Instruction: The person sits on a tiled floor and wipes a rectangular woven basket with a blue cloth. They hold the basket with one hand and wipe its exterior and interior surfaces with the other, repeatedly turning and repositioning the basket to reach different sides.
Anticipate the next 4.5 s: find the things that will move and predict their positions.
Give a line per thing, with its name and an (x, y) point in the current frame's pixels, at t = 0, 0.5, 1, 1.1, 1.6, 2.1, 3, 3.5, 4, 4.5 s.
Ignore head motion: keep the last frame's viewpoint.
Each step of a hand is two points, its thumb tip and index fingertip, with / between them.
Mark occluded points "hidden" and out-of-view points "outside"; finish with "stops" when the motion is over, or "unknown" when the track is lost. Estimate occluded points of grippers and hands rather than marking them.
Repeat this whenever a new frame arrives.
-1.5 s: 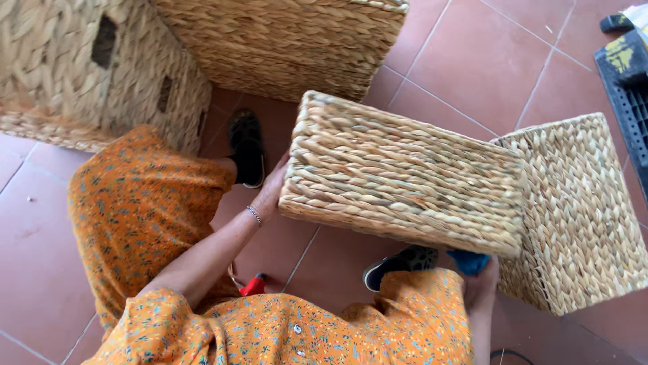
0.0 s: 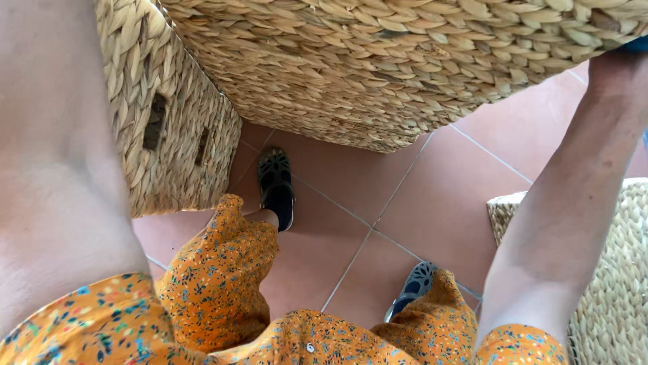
blue cloth: (636, 46) (565, 63) (499, 143) (499, 180) (568, 331) (531, 329) outside (585, 353) (503, 233) (567, 308)
rectangular woven basket: (405, 41) (405, 39) (334, 67) hidden hidden hidden hidden hidden hidden hidden
rectangular woven basket: (602, 269) (602, 269) (602, 269) (602, 269) (602, 269) (569, 312) (549, 322) (501, 262) (499, 261) (487, 276)
right hand: outside (577, 54)/(563, 29) (517, 128)/(515, 121) (507, 174)/(514, 165) (559, 321)/(591, 334) (506, 323)/(537, 337) outside (609, 356)/(629, 363) (487, 246)/(495, 243) (571, 304)/(597, 300)

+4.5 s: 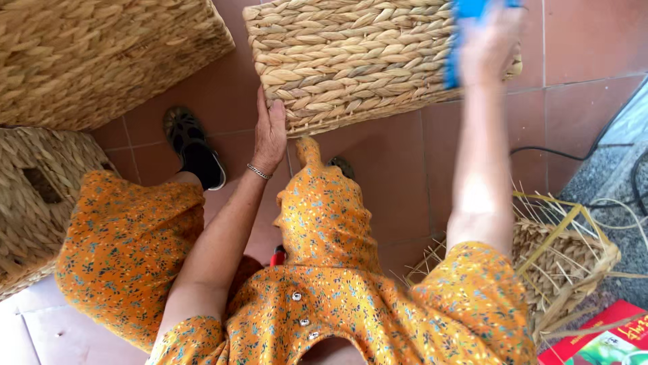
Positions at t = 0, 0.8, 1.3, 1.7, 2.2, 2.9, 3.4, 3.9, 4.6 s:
blue cloth: (468, 28) (345, 53) (262, 70) (494, 17) (305, 90) (278, 128) (511, 74) (324, 103) (484, 87)
rectangular woven basket: (377, 63) (376, 56) (376, 35) (333, 33) (379, 36) (361, 81) (383, 50) (373, 73) (369, 71)
left hand: (277, 102)/(261, 83) (270, 107)/(256, 88) (265, 91)/(255, 72) (272, 62)/(252, 48) (277, 88)/(264, 67) (255, 109)/(240, 88) (269, 100)/(255, 83) (256, 107)/(244, 90) (268, 115)/(265, 104)

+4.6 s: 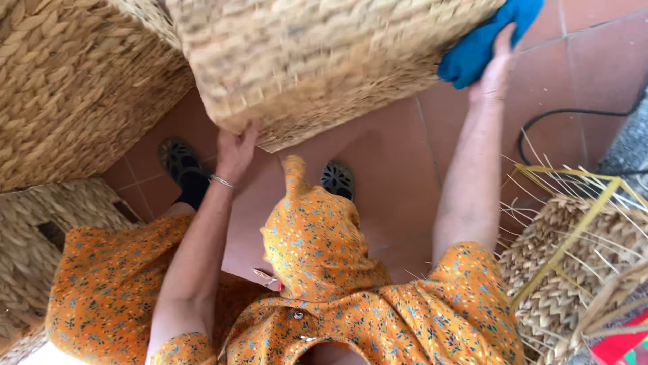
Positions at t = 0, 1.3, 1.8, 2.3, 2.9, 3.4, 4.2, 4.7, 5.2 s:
blue cloth: (488, 43) (484, 98) (296, 132) (433, 122) (491, 115) (249, 71) (270, 64) (471, 93) (323, 132)
rectangular woven basket: (339, 59) (363, 112) (378, 113) (366, 122) (362, 116) (400, 86) (396, 67) (386, 72) (387, 81)
left hand: (258, 122)/(254, 111) (272, 122)/(262, 112) (269, 112)/(265, 99) (260, 110)/(266, 100) (261, 119)/(268, 113) (271, 122)/(274, 115) (270, 109)/(275, 101) (279, 126)/(285, 119) (272, 135)/(285, 130)
right hand: (519, 19)/(503, 6) (476, 101)/(485, 88) (314, 151)/(312, 133) (415, 140)/(432, 126) (495, 103)/(525, 91) (270, 90)/(267, 65) (278, 97)/(283, 64) (450, 104)/(471, 84) (335, 152)/(335, 134)

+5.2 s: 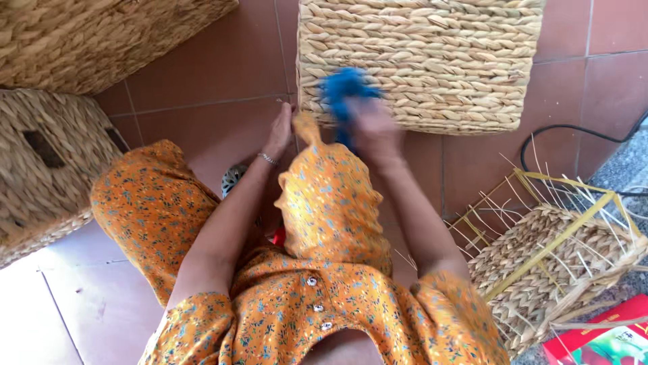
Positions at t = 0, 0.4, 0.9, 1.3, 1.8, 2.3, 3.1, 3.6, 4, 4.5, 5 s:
blue cloth: (346, 98) (517, 123) (401, 64) (415, 21) (462, 42) (517, 138) (596, 8) outside outside outside (549, 25)
rectangular woven basket: (417, 61) (417, 75) (408, 69) (403, 68) (402, 68) (404, 55) (429, 19) (393, 23) (399, 25) (402, 19) (394, 33)
left hand: (291, 91)/(302, 91) (317, 90)/(306, 75) (307, 97)/(291, 80) (307, 98)/(292, 80) (306, 106)/(294, 88) (325, 133)/(305, 97) (312, 18)/outside (274, 54)/(248, 26) (273, 51)/(259, 28) (260, 34)/(259, 16) (264, 35)/(258, 14)
right hand: (354, 122)/(359, 102) (499, 123)/(527, 120) (403, 74)/(412, 56) (391, 35)/(407, 23) (482, 14)/(498, 9) (528, 131)/(523, 124) outside outside outside (325, 45)/(345, 11) (521, 26)/(569, 7)

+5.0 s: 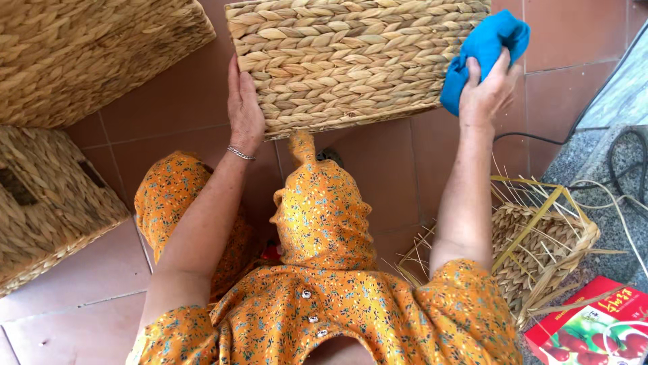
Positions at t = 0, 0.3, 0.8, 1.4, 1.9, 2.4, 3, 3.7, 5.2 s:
blue cloth: (486, 56) (302, 58) (486, 10) (271, 50) (413, 53) (431, 79) (256, 72) (332, 39) (345, 68)
rectangular woven basket: (359, 66) (362, 59) (366, 52) (368, 51) (373, 71) (359, 84) (353, 71) (361, 69) (246, 81)
left hand: (242, 71)/(234, 52) (235, 70)/(232, 52) (250, 72)/(241, 53) (242, 73)/(238, 57) (242, 51)/(243, 39) (246, 69)/(232, 48) (232, 67)/(225, 48) (237, 69)/(229, 51) (144, 102)/(114, 86)
right hand: (464, 57)/(499, 42) (316, 85)/(320, 70) (475, 9)/outside (289, 77)/(291, 51) (394, 70)/(414, 50) (432, 72)/(453, 56) (284, 93)/(282, 78) (344, 36)/(351, 15) (340, 77)/(362, 40)

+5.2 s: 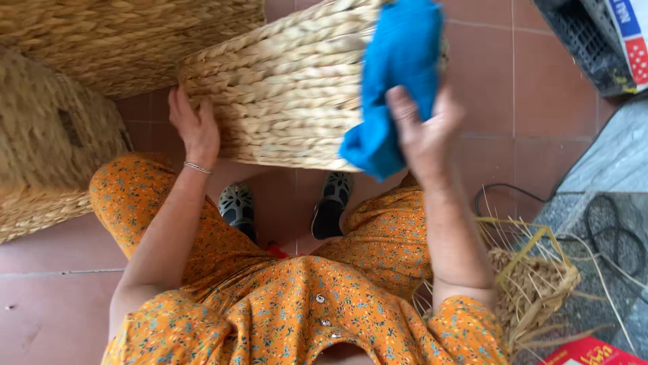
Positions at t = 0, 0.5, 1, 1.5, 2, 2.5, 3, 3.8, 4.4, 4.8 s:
blue cloth: (395, 83) (359, 91) (175, 72) (374, 38) (297, 64) (190, 108) (334, 18) (303, 60) (279, 73) (315, 76)
rectangular woven basket: (304, 91) (278, 95) (280, 105) (265, 93) (263, 104) (275, 99) (244, 102) (218, 80) (221, 66) (190, 73)
left hand: (205, 97)/(184, 81) (167, 29)/(174, 27) (142, 45)/(151, 27) (144, 44)/(147, 33) (128, 67)/(133, 54) (147, 61)/(151, 50) (99, 75)/(108, 65) (59, 62)/(69, 62) (63, 45)/(75, 52) (157, 136)/(95, 87)
right hand: (392, 86)/(409, 68) (353, 102)/(376, 78) (201, 124)/(206, 81) (356, 44)/(379, 17) (289, 56)/(309, 28) (209, 138)/(219, 101) (315, 26)/(338, 1) (290, 70)/(306, 39) (272, 91)/(286, 58) (310, 85)/(330, 55)

